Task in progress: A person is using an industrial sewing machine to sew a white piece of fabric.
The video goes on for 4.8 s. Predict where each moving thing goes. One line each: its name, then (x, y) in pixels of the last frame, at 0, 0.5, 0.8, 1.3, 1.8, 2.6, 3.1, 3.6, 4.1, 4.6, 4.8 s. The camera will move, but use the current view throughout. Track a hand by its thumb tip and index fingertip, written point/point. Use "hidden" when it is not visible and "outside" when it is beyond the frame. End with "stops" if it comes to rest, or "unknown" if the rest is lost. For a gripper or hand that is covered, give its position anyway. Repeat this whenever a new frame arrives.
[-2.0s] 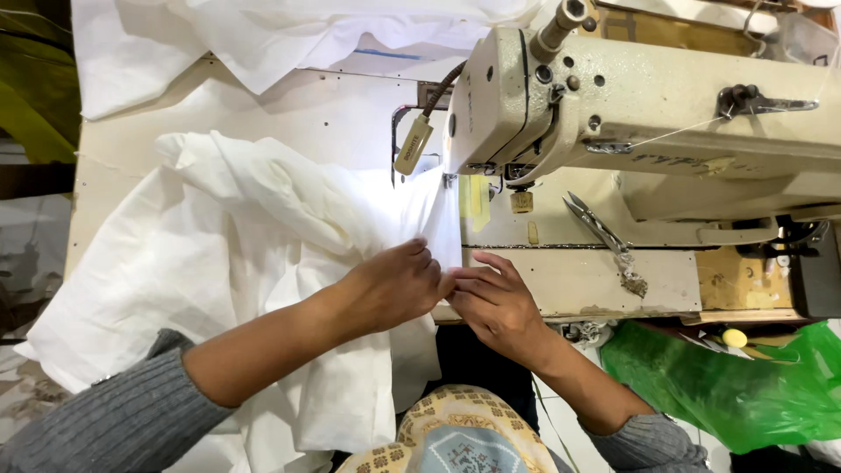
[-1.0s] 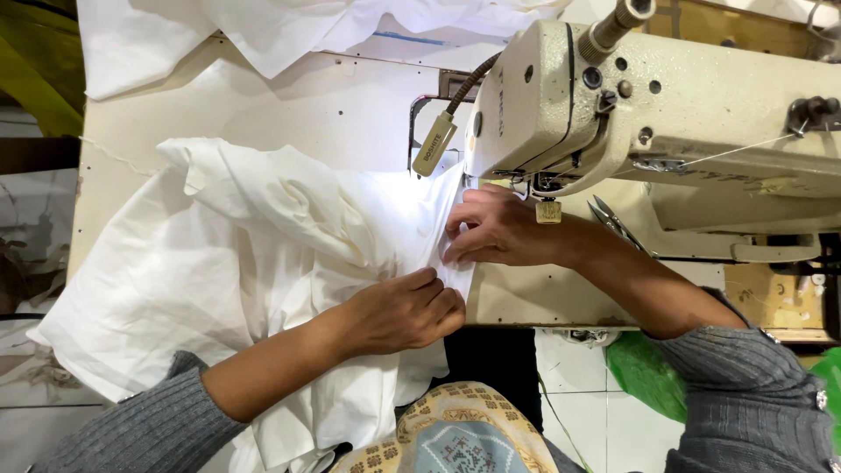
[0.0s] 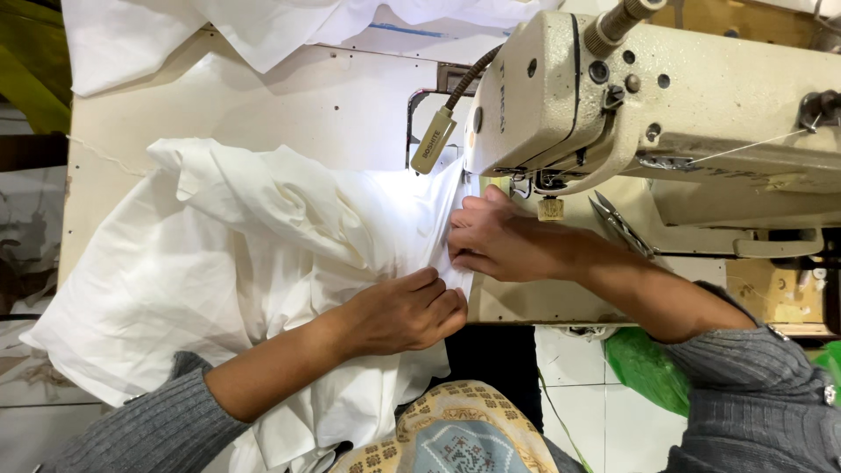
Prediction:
white fabric garment: (260, 281) (263, 280) (261, 279) (261, 279) (259, 278) (255, 276) (252, 276) (256, 279) (257, 273) (263, 252) (263, 248)
left hand: (455, 311)/(457, 300) (454, 301)/(458, 297) (456, 314)/(447, 256) (454, 325)/(453, 262) (460, 317)/(454, 257) (465, 310)/(455, 228) (453, 324)/(464, 249) (467, 324)/(471, 245) (464, 307)/(474, 240) (459, 260)/(459, 210) (460, 254)/(457, 204)
right hand: (453, 264)/(463, 257) (466, 296)/(451, 278) (468, 295)/(461, 286) (476, 296)/(467, 287) (476, 296)/(466, 284) (472, 290)/(463, 284) (469, 292)/(462, 287) (484, 292)/(467, 283) (481, 287)/(464, 274) (479, 251)/(469, 243) (476, 243)/(467, 236)

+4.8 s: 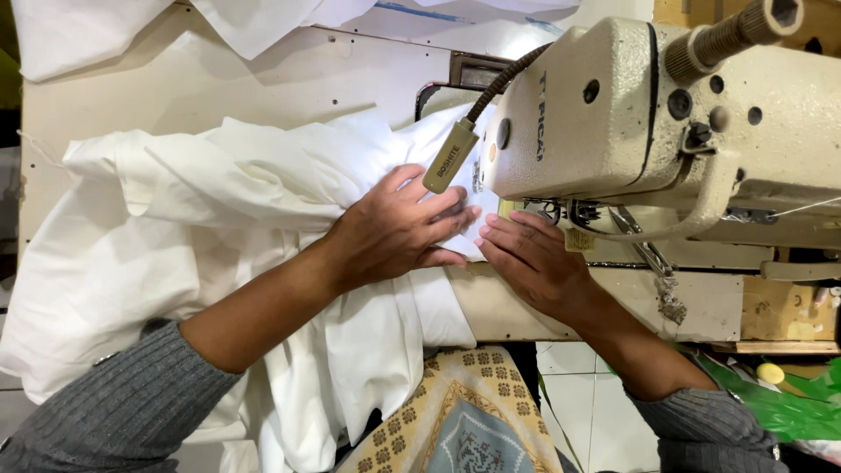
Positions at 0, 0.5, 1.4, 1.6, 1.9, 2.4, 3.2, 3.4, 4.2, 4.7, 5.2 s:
white fabric garment: (252, 260) (252, 273) (256, 301) (255, 303) (252, 292) (248, 287) (248, 285) (248, 285) (246, 290) stops
left hand: (471, 269)/(469, 213) (441, 253)/(437, 236) (453, 293)/(455, 292) (458, 301)/(449, 299) (454, 280)/(448, 283) (448, 269)/(448, 268) (449, 271)/(446, 273) (450, 269)/(446, 270) (457, 284)/(459, 280) (457, 290)/(460, 284) (464, 298)/(460, 294)
right hand: (488, 258)/(478, 249) (470, 260)/(475, 242) (489, 274)/(475, 270) (485, 241)/(472, 238) (477, 217)/(464, 217) (489, 207)/(481, 202) (478, 215)/(450, 213) (487, 205)/(462, 204) (474, 248)/(471, 245) (460, 241)/(466, 244) (475, 290)/(455, 266)

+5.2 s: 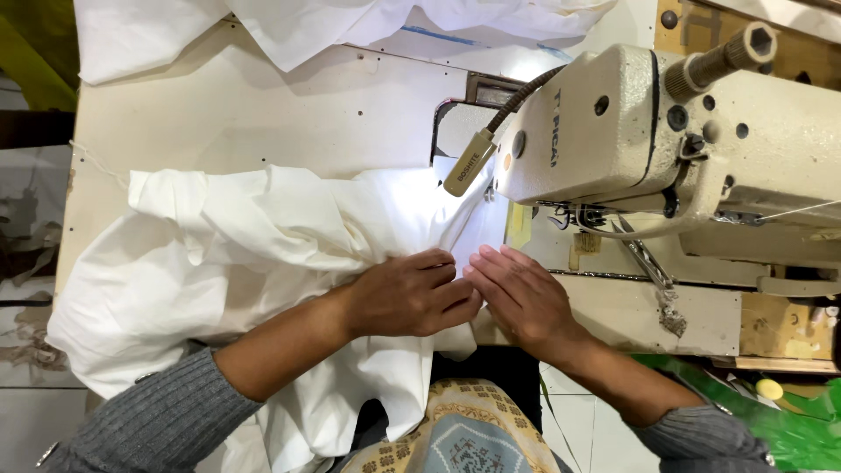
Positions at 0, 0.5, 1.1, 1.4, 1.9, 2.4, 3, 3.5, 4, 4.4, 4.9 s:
white fabric garment: (271, 286) (277, 282) (279, 282) (281, 279) (284, 262) (287, 262) (288, 266) (285, 270) (286, 270) (287, 267) (292, 255)
left hand: (474, 299)/(470, 296) (484, 318)/(500, 234) (479, 311)/(498, 245) (478, 301)/(496, 238) (487, 273)/(481, 221) (465, 226)/(456, 222) (464, 231)/(474, 234) (464, 247)/(475, 239) (463, 243)/(475, 233) (464, 232)/(476, 223) (463, 211)/(477, 206)
right hand: (483, 294)/(465, 270) (503, 302)/(482, 276) (503, 304)/(481, 275) (504, 297)/(481, 269) (495, 264)/(481, 242) (497, 252)/(484, 237) (494, 260)/(488, 244) (497, 264)/(485, 247) (500, 255)/(485, 242) (500, 248)/(486, 230) (504, 233)/(486, 218)

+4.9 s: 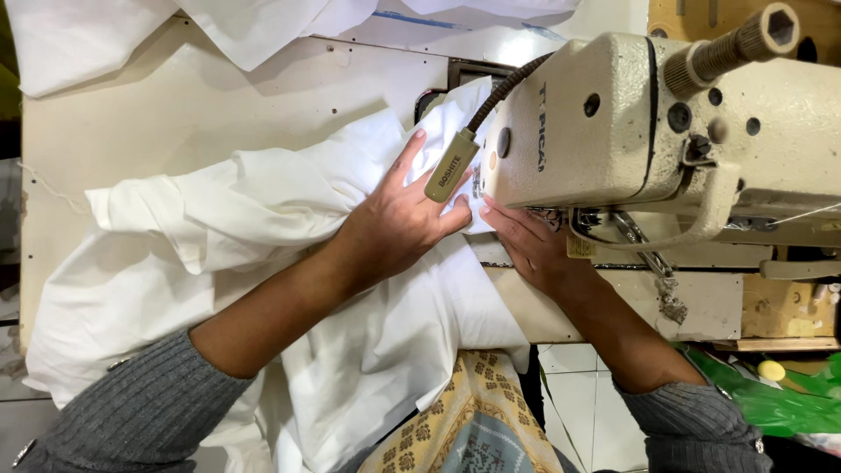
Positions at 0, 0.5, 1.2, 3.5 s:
white fabric garment: (272, 268) (272, 265) (273, 263) (217, 399)
left hand: (450, 210)/(464, 205) (467, 209)/(469, 215) (460, 205)/(467, 205) (331, 343)/(339, 326)
right hand: (495, 230)/(475, 215) (497, 229)/(482, 216) (500, 222)/(480, 209) outside/(825, 277)

